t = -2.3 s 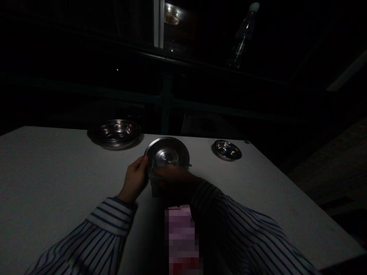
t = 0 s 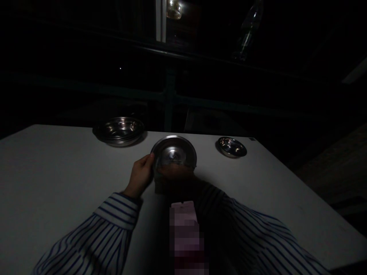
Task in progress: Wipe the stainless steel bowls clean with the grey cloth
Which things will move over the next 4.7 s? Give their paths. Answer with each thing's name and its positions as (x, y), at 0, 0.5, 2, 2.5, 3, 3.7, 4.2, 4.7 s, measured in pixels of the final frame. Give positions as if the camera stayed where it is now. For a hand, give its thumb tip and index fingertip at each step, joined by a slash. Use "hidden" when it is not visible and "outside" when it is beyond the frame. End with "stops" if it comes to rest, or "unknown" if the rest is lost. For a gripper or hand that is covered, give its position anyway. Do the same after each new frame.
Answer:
grey cloth: (166, 175) (173, 169) (188, 164) (186, 164) (179, 168) (184, 165) (184, 168) (175, 171)
right hand: (164, 179)/(161, 175) (165, 182)/(163, 179) (181, 182)/(174, 178) (177, 181)/(171, 177) (173, 181)/(168, 178) (171, 181)/(170, 179) (170, 179)/(170, 177) (168, 174)/(166, 173)

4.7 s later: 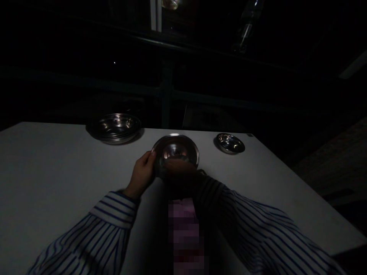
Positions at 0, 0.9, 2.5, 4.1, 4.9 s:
grey cloth: (173, 168) (167, 169) (178, 165) (185, 159) (172, 164)
left hand: (157, 153)/(160, 158) (157, 154)/(160, 158) (154, 152)/(158, 156) (157, 154)/(159, 148) (154, 153)/(157, 148)
right hand: (166, 172)/(165, 170) (165, 174)/(160, 166) (171, 179)/(166, 175) (179, 178)/(174, 175) (167, 175)/(164, 173)

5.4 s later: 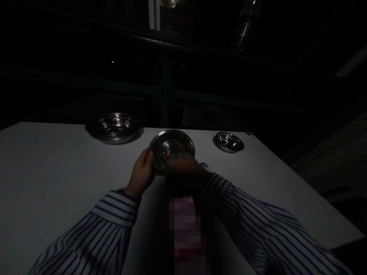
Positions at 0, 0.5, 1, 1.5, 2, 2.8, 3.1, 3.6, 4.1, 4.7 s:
right hand: (169, 174)/(167, 172) (175, 176)/(171, 173) (175, 176)/(172, 172) (174, 177)/(171, 172) (169, 176)/(168, 171) (171, 177)/(168, 170) (176, 176)/(175, 171) (175, 176)/(175, 171) (176, 177)/(175, 172) (169, 178)/(170, 172)

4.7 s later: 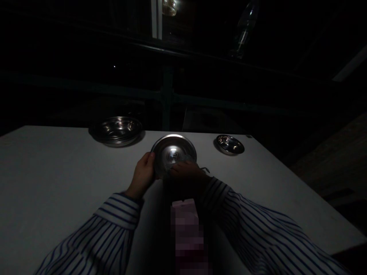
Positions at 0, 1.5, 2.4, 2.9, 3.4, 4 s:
grey cloth: (179, 163) (163, 169) (183, 162) (168, 168) (168, 169) (172, 164)
right hand: (171, 182)/(172, 176) (157, 172)/(156, 159) (175, 179)/(170, 174) (162, 175)/(156, 168) (165, 178)/(160, 171) (169, 180)/(161, 174)

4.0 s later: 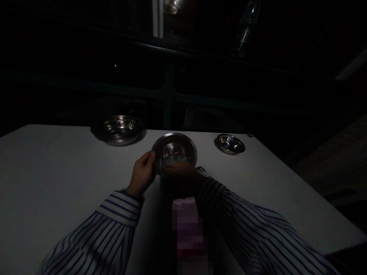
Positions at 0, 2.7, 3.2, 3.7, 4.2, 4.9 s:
grey cloth: (173, 163) (178, 164) (173, 161) (169, 165) (176, 164) (163, 172)
right hand: (170, 179)/(162, 172) (167, 180)/(166, 172) (168, 179)/(164, 165) (165, 178)/(164, 167) (167, 178)/(166, 169) (161, 175)/(157, 165)

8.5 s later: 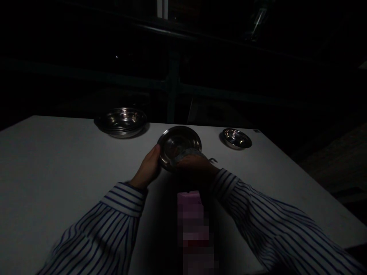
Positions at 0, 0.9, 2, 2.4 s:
grey cloth: (186, 156) (186, 157) (165, 164) (166, 163)
right hand: (176, 170)/(169, 168) (176, 172)/(170, 170) (163, 171)/(159, 156) (167, 172)/(162, 162)

